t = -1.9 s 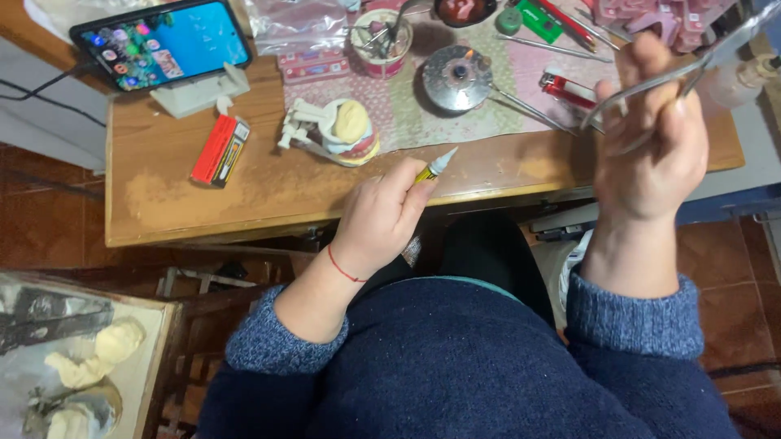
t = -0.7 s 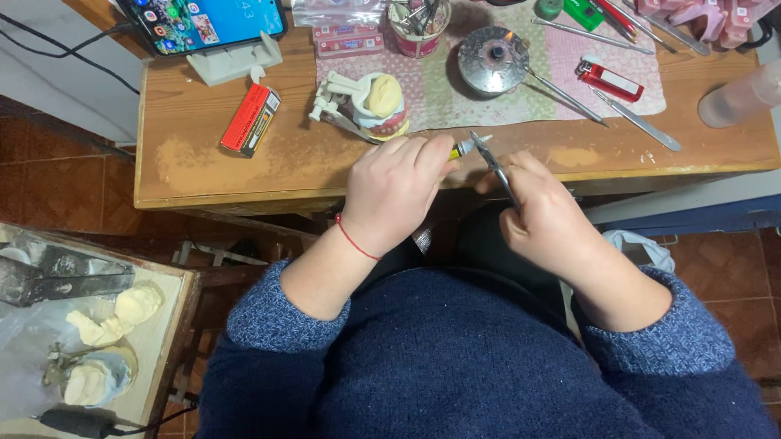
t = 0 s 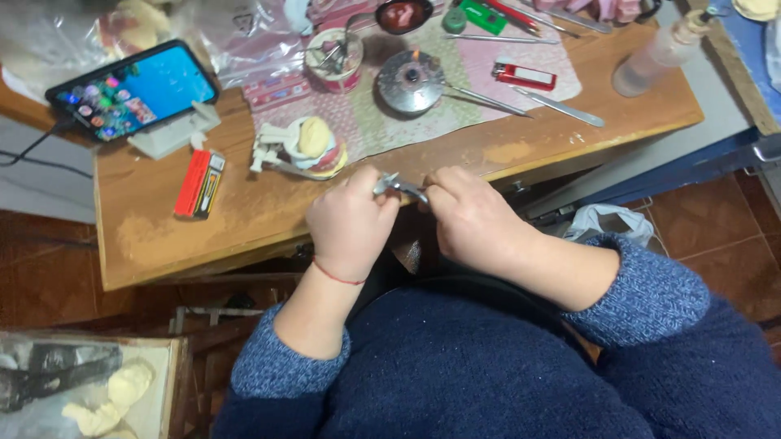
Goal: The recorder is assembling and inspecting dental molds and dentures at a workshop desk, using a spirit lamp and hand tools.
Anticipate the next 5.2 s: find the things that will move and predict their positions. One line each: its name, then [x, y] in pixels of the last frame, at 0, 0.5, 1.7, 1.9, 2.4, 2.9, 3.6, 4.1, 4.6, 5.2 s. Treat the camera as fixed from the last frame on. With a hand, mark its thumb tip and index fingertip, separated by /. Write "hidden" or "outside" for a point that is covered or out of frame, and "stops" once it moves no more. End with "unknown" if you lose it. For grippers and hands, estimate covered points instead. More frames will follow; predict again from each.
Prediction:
yellow and black glue tube: [378, 189] [402, 313] [391, 254] [391, 285] [354, 275] hidden hidden [335, 271] [322, 255] [308, 238]
white pointed glue nozzle: [388, 182] [421, 318] [367, 260] [348, 289] [307, 289] [291, 350] [270, 334] [278, 284] [271, 311] [255, 249]
silver metal pliers: [410, 191] [432, 288] [548, 40] stops
left hand: [392, 188]/[378, 188] [399, 357]/[385, 323] [392, 268]/[379, 251] [371, 303]/[379, 276] [332, 302]/[346, 278] [307, 352]/[330, 339] [288, 344]/[324, 322] [308, 299]/[316, 273] [299, 324]/[314, 304] [310, 243]/[268, 247]
right hand: [445, 217]/[433, 203] [451, 268]/[431, 249] [396, 270]/[382, 256] [395, 282]/[386, 301] [346, 294]/[335, 281] [350, 323]/[339, 347] [347, 310]/[331, 326] [330, 287]/[320, 273] [339, 304]/[326, 319] [317, 252]/[308, 237]

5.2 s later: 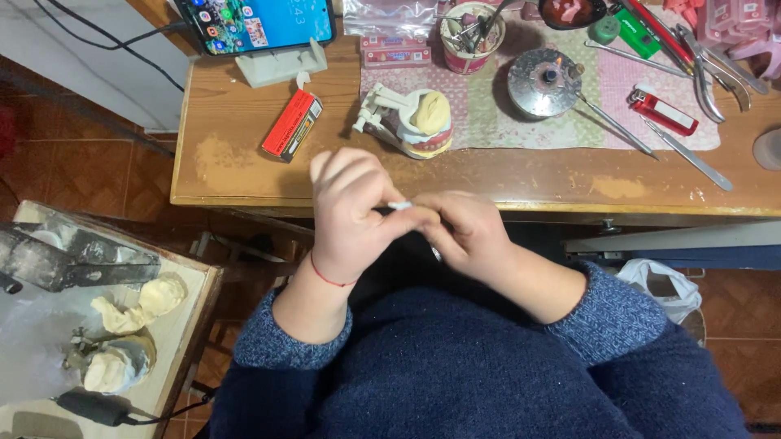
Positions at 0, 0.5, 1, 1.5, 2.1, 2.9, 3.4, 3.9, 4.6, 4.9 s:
yellow and black glue tube: [414, 206] [452, 167] [526, 142] [536, 142] [526, 181] [540, 225] [546, 225] [540, 200] [512, 206] [518, 210]
white pointed glue nozzle: [399, 205] [329, 150] [318, 152] [307, 154] stops
denture model on white articulator: [411, 121] [411, 121] [411, 121] [417, 122] [456, 143] [445, 162] [439, 165] [441, 156] stops
left hand: [435, 214]/[389, 205] [357, 147]/[331, 157] [351, 150]/[335, 125] [427, 158]/[433, 88] [478, 221]/[454, 97] [448, 207]/[427, 123] [456, 219]/[414, 135] [462, 201]/[404, 129] [456, 203]/[392, 135] [459, 207]/[392, 133]
right hand: [417, 223]/[414, 205] [440, 177]/[444, 162] [507, 152]/[513, 135] [521, 152]/[523, 135] [519, 195]/[510, 180] [522, 231]/[515, 216] [534, 235]/[531, 204] [531, 211]/[545, 189] [491, 210]/[513, 183] [502, 211]/[524, 182]

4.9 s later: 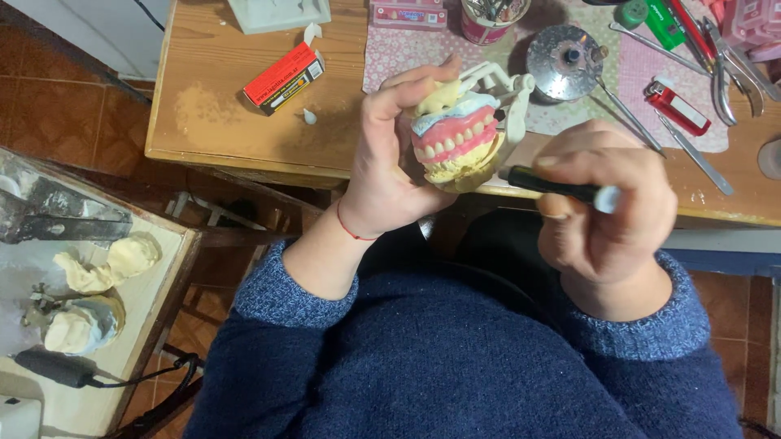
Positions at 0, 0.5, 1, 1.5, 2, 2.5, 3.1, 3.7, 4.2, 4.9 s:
yellow and black glue tube: [559, 188] [571, 189] [585, 192] [608, 202] [647, 150] [639, 128] [595, 111] [572, 119] [479, 168] [767, 267]
white pointed glue nozzle: [309, 117] [309, 117] [309, 117] [309, 117] [309, 117] [309, 117] [309, 117] [309, 117] [309, 117] [358, 117]
denture model on white articulator: [463, 129] [464, 130] [462, 133] [466, 134] [439, 101] [428, 86] [421, 71] [422, 81] [430, 71] [430, 71]
left hand: [482, 183]/[425, 90] [486, 184]/[426, 92] [485, 188]/[424, 96] [487, 193]/[429, 100] [450, 143]/[414, 60] [435, 121]/[411, 52] [421, 102]/[418, 41] [418, 129]/[437, 64] [322, 119]/[320, 77] [372, 125]/[367, 114]
right hand: [542, 187]/[569, 157] [560, 195]/[587, 160] [579, 210]/[606, 168] [593, 217]/[615, 178] [635, 162]/[672, 148] [633, 138]/[626, 126] [589, 117]/[586, 107] [557, 129]/[558, 117] [476, 179]/[471, 125] [747, 267]/[757, 264]

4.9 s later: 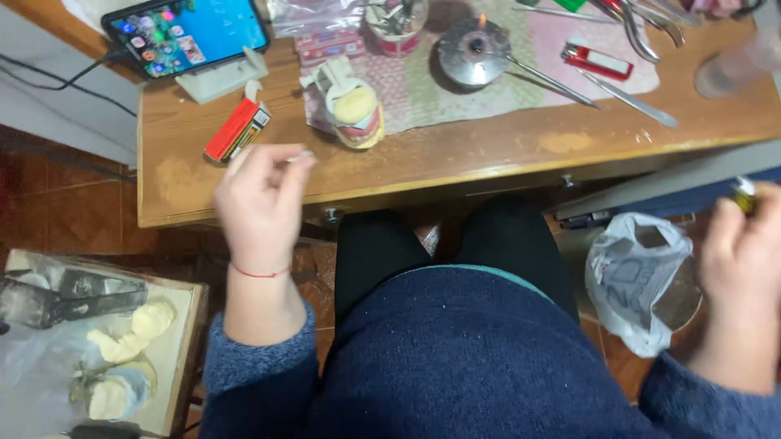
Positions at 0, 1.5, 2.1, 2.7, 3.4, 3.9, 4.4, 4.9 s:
yellow and black glue tube: [743, 199] [487, 182] [483, 190] [482, 203] [531, 217] [628, 228] [699, 211] [695, 207]
white pointed glue nozzle: [300, 156] [459, 167] [478, 180] [492, 195] [505, 209] [604, 193] [695, 178] [691, 173]
left hand: [309, 160]/[301, 153] [464, 172]/[469, 155] [480, 198]/[473, 176] [470, 204]/[449, 200] [510, 218]/[487, 215] [663, 194]/[691, 176] [582, 26]/[575, 34] [578, 23]/[579, 21]
right hand: [723, 203]/[734, 198] [479, 189]/[478, 174] [485, 201]/[475, 200] [475, 213]/[474, 202] [524, 221]/[534, 198] [643, 208]/[612, 232] [722, 196]/[676, 207] [717, 194]/[671, 197]

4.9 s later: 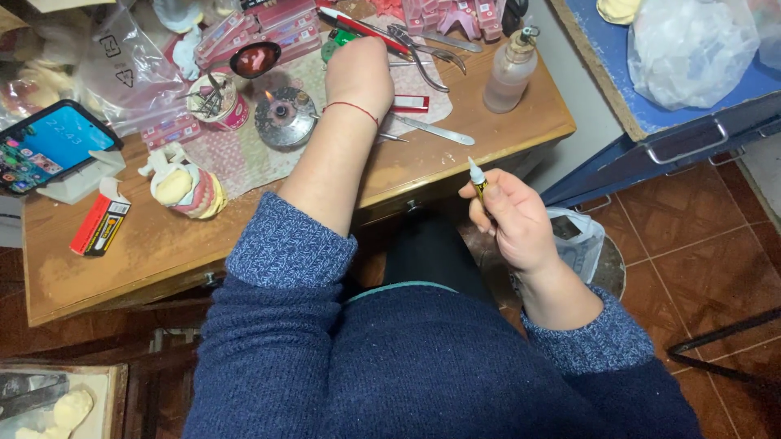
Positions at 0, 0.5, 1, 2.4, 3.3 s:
yellow and black glue tube: [484, 199] [463, 190] [388, 218] [158, 240] hidden
white pointed glue nozzle: [475, 171] [433, 176] [364, 215] hidden hidden
red glue box: [100, 224] [100, 224] [100, 224] [143, 253] [193, 252]
small white glue cap: hidden [399, 162] [347, 220] [169, 203] hidden
left hand: [375, 65]/[378, 62] [388, 161]/[393, 142] [338, 221]/[336, 207] [151, 265]/[119, 245] [214, 273]/[201, 232]
right hand: [492, 185]/[468, 194] [442, 193]/[447, 165] [376, 226]/[371, 209] [166, 238]/[171, 189] [185, 244]/[177, 234]

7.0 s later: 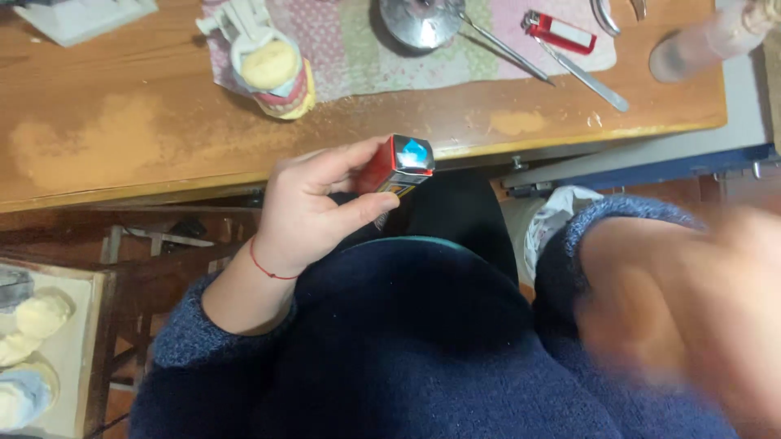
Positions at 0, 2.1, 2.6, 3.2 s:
left hand: [391, 203]/[389, 141] [197, 144]/[185, 135] [280, 164]/[262, 132] [268, 214]/[232, 169]

